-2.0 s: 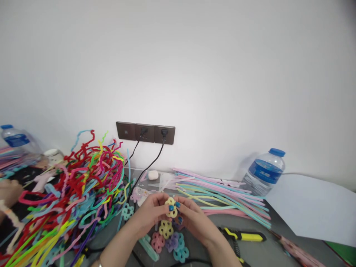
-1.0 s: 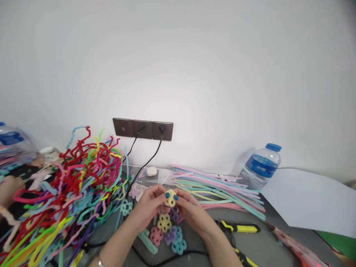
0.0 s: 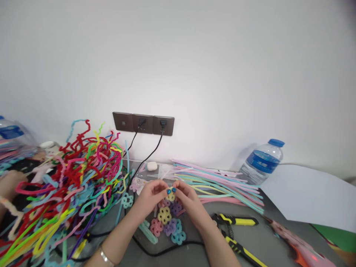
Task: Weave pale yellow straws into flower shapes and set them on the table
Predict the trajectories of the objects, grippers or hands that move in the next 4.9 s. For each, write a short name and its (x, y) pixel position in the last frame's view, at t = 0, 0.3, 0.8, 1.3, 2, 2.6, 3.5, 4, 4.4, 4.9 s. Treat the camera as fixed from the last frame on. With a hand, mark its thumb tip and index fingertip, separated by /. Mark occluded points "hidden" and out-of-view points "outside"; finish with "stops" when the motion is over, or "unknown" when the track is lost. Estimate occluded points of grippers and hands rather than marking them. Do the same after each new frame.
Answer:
left hand: (173, 190)/(170, 194) (173, 189)/(167, 193) (173, 190)/(168, 192) (170, 188)/(170, 184) (172, 189)/(171, 188) (171, 186)/(170, 192) (170, 189)/(171, 190) (171, 186)/(169, 191) (171, 186)/(164, 194) (165, 180)/(167, 186)
right hand: (171, 188)/(173, 191) (171, 189)/(172, 192) (174, 186)/(173, 192) (173, 183)/(173, 189) (172, 186)/(173, 187) (169, 189)/(170, 189) (177, 181)/(173, 184) (173, 184)/(174, 187) (171, 186)/(172, 189) (175, 183)/(173, 184)

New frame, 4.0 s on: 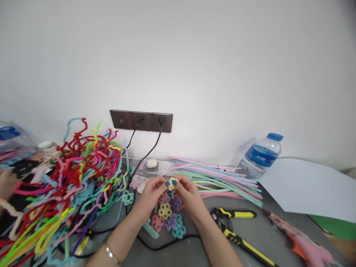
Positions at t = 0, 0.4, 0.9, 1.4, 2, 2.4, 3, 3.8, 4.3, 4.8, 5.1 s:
left hand: (171, 183)/(169, 188) (170, 182)/(164, 190) (165, 177)/(166, 182) (171, 184)/(169, 184) (171, 183)/(168, 184) (168, 182)/(164, 178) (171, 184)/(167, 182) (171, 182)/(168, 180) (174, 186)/(170, 185) (174, 187)/(168, 186) (174, 190)/(168, 185)

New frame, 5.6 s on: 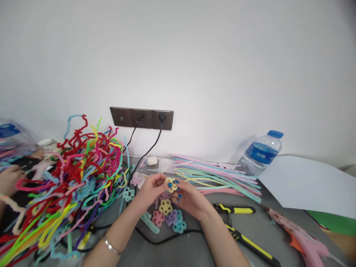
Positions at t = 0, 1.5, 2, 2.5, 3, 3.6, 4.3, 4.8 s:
pale yellow pipe-cleaner flower: (171, 185) (172, 182) (172, 182) (171, 183) (173, 181) (173, 183) (172, 185) (167, 207)
left hand: (175, 185)/(171, 184) (170, 180)/(167, 183) (172, 181)/(171, 181) (169, 178)/(168, 180) (172, 179)/(170, 183) (172, 180)/(171, 185) (175, 187)/(171, 183) (167, 202)/(167, 204)
right hand: (175, 183)/(174, 185) (174, 178)/(172, 181) (177, 175)/(174, 180) (174, 178)/(174, 180) (172, 181)/(173, 184) (172, 183)/(174, 184) (176, 177)/(176, 179) (183, 171)/(179, 174)

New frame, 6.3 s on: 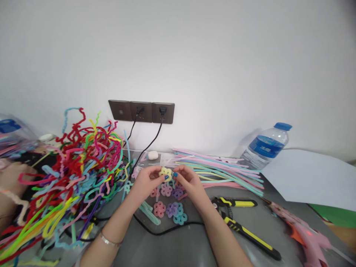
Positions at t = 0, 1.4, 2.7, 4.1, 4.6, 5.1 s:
pale yellow pipe-cleaner flower: (166, 176) (168, 175) (177, 174) (172, 174) stops
left hand: (166, 177)/(167, 174) (167, 175)/(162, 164) (170, 173)/(170, 171) (169, 170)/(169, 171) (171, 171)/(173, 175) (172, 175)/(171, 172)

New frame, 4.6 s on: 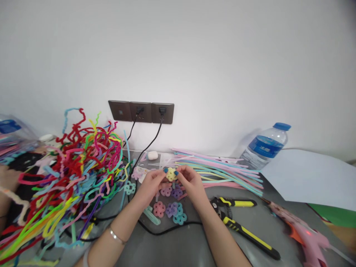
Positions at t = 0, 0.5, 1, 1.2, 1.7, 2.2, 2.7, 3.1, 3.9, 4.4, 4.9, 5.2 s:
pale yellow pipe-cleaner flower: (171, 174) (169, 173) (170, 174) (170, 173) (153, 162) (152, 164) (157, 168) (159, 169) (162, 170) (161, 170) (162, 170) (165, 174)
pale yellow pipe-cleaner flower: (171, 176) (169, 174) (170, 176) (171, 175) (153, 164) (153, 166) (158, 169) (160, 170) (163, 172) (162, 171) (162, 171) (165, 176)
purple pipe-cleaner flower: (177, 192) (177, 192) (177, 192) (177, 192) (177, 192) (177, 192) (177, 194) (177, 208) (176, 208) (176, 192) stops
purple pipe-cleaner flower: (172, 210) (172, 210) (172, 210) (172, 210) (172, 210) (172, 210) (172, 210) (172, 210) (176, 209) (176, 194) stops
left hand: (170, 171)/(173, 175) (172, 175)/(171, 172) (173, 175)/(172, 174) (173, 176)/(172, 172) (155, 166)/(153, 161) (151, 168)/(151, 160) (155, 172)/(155, 163) (158, 173)/(159, 165) (159, 174)/(161, 167) (159, 173)/(160, 167) (160, 174)/(160, 166) (162, 178)/(163, 169)
right hand: (174, 172)/(177, 173) (173, 172)/(176, 177) (179, 167)/(180, 170) (173, 173)/(176, 172) (184, 165)/(184, 168) (186, 164)/(184, 168) (173, 191)/(176, 195) (178, 210)/(177, 209) (180, 208)/(180, 209) (179, 190)/(180, 184) (179, 207)/(180, 207) (186, 213)/(184, 208)

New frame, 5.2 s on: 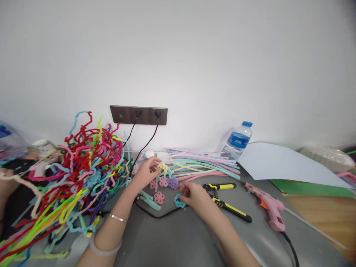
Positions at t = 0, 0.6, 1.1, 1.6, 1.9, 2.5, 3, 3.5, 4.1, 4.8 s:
pale yellow pipe-cleaner flower: (163, 168) (164, 171) (165, 175) (169, 205) stops
pale yellow pipe-cleaner flower: (164, 169) (165, 172) (166, 177) (169, 207) stops
light blue pipe-cleaner flower: (180, 202) (176, 196) (176, 194) (176, 194) (176, 194) (176, 194) (176, 194) (175, 194) (179, 193) (178, 192)
light blue pipe-cleaner flower: (179, 200) (175, 193) (175, 192) (175, 192) (175, 192) (175, 192) (175, 192) (175, 192) (178, 192) (178, 190)
coral pink pipe-cleaner flower: (159, 198) (159, 198) (159, 198) (159, 198) (159, 198) (159, 195) (152, 183) (154, 185) (155, 188) (158, 188)
left hand: (161, 170)/(161, 164) (162, 173)/(163, 167) (162, 177)/(165, 169) (166, 205)/(168, 202) (161, 189)/(163, 191) (161, 195)/(159, 195) (153, 181)/(151, 179) (152, 185)/(154, 181) (153, 187)/(153, 183) (160, 178)/(156, 184)
right hand: (183, 199)/(181, 195) (180, 195)/(177, 189) (179, 190)/(178, 186) (187, 180)/(185, 179) (190, 178)/(188, 178) (193, 175)/(191, 176) (193, 176)/(191, 176) (175, 194)/(174, 191) (182, 189)/(182, 191) (186, 185)/(184, 185)

